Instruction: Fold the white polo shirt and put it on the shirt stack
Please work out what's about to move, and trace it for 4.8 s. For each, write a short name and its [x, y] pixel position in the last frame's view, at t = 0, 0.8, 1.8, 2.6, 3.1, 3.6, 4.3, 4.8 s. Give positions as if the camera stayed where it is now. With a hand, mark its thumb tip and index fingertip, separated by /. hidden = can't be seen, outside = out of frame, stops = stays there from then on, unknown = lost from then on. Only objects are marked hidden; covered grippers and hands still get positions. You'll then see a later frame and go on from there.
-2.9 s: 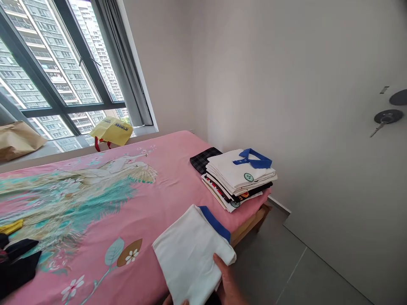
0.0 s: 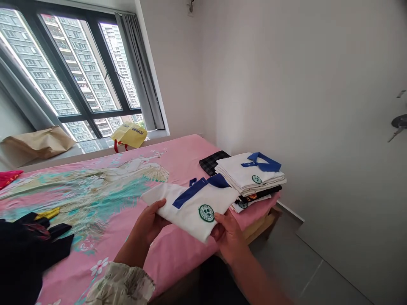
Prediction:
white polo shirt with blue collar: [193, 205] [181, 236] [183, 238] [182, 242] [164, 252] stops
left hand: [164, 203]/[166, 197] [190, 250]/[184, 228] [183, 236]/[186, 220] [154, 234]/[153, 233] unknown
right hand: [213, 213]/[214, 205] [212, 243]/[215, 236] [209, 234]/[210, 228] [206, 242]/[207, 240] [184, 214]/[190, 205] [168, 252]/[171, 244] [168, 254]/[171, 247] [164, 243]/[173, 242]

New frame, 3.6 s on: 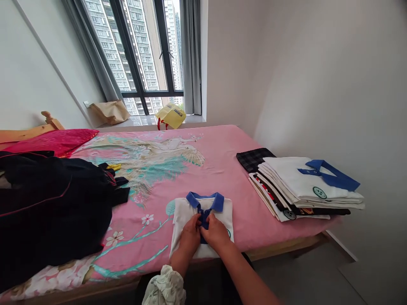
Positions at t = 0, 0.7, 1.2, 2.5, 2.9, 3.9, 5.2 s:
left hand: [198, 228]/[202, 215] [199, 225]/[201, 217] [198, 226]/[198, 213] [199, 228]/[201, 213] [201, 226]/[202, 212] [202, 227]/[202, 227] [201, 223]/[202, 221]
right hand: [204, 227]/[207, 221] [204, 229]/[207, 224] [202, 218]/[208, 220] [212, 228]/[211, 229] [211, 226]/[208, 227] [210, 228]/[207, 229] [207, 228]/[205, 228]

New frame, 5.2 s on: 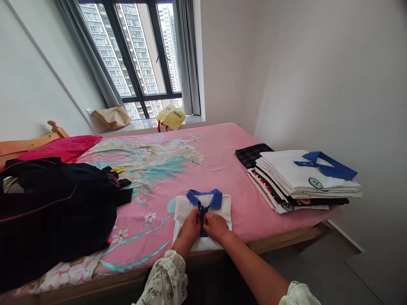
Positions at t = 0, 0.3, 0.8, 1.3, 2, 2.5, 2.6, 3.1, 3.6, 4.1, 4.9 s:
left hand: [200, 219]/[201, 216] [200, 221]/[200, 217] [200, 225]/[201, 217] [199, 226]/[201, 217] [199, 226]/[202, 219] [199, 225]/[202, 218] [200, 225]/[202, 218] [205, 227]/[203, 217] [203, 227]/[203, 216] [203, 223]/[201, 218] [200, 209]/[201, 207]
right hand: [206, 223]/[205, 223] [208, 223]/[206, 224] [207, 224]/[204, 224] [206, 224]/[205, 224] [206, 225]/[205, 226] [207, 225]/[205, 226] [207, 224]/[206, 225] [205, 222]/[206, 224] [207, 224]/[207, 223] [204, 217]/[206, 220] [207, 212]/[207, 213]

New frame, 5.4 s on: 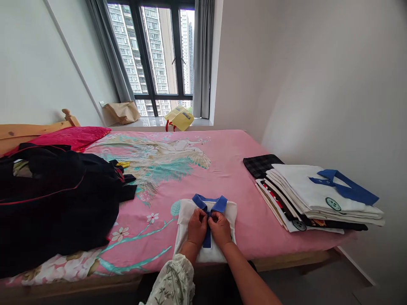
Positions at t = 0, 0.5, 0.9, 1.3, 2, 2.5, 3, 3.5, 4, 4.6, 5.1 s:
left hand: [205, 216]/[204, 218] [205, 216]/[207, 220] [206, 217]/[207, 221] [206, 217]/[204, 215] [204, 218]/[202, 211] [203, 219]/[202, 211] [204, 219]/[203, 212] [203, 219]/[201, 211] [205, 220]/[204, 212] [203, 211]/[203, 211] [179, 242]/[170, 230]
right hand: [210, 217]/[209, 216] [210, 220]/[209, 216] [211, 218]/[208, 218] [209, 219]/[208, 220] [209, 218]/[207, 221] [208, 220]/[206, 221] [208, 216]/[208, 221] [207, 220]/[207, 222] [208, 216]/[211, 220] [210, 211]/[209, 214] [244, 232]/[245, 224]

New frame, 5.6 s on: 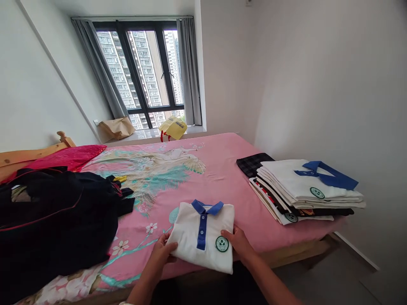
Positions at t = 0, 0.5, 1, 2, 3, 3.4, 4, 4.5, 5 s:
white polo shirt with blue collar: [202, 236] [187, 247] [185, 237] [220, 229] [216, 223] [183, 246] [188, 247] [186, 245] [183, 246]
left hand: [175, 242]/[175, 236] [195, 258]/[188, 231] [206, 241]/[195, 223] [220, 211]/[222, 206] [192, 184]/[197, 186] [116, 239]/[119, 238] [201, 250]/[202, 234] [200, 252]/[202, 235] [202, 256]/[202, 239]
right hand: [220, 231]/[221, 229] [220, 241]/[226, 233] [208, 231]/[207, 226] [254, 241]/[260, 239] [217, 252]/[221, 254] outside/[172, 301] [225, 235]/[224, 218] [227, 225]/[225, 214] [226, 223]/[224, 213]

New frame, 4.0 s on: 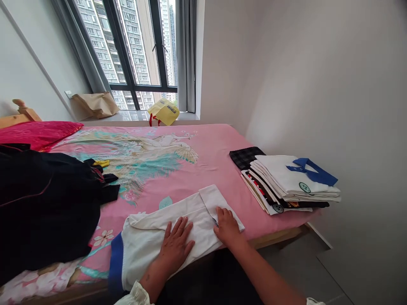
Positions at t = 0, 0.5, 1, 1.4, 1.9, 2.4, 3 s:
white polo shirt with blue collar: [178, 237] [176, 235] [173, 237] [174, 237] [174, 237] [185, 232] [182, 222]
left hand: [192, 240]/[194, 224] [191, 242]/[193, 225] [193, 246]/[193, 229] [205, 243]/[207, 227] [206, 233]/[207, 220] [210, 231]/[208, 217] [232, 196]/[229, 184]
right hand: [216, 225]/[216, 209] [218, 216]/[217, 205] [217, 214]/[216, 205] [218, 209]/[216, 206] [215, 211]/[213, 205] [246, 189]/[244, 193] [253, 191]/[249, 193]

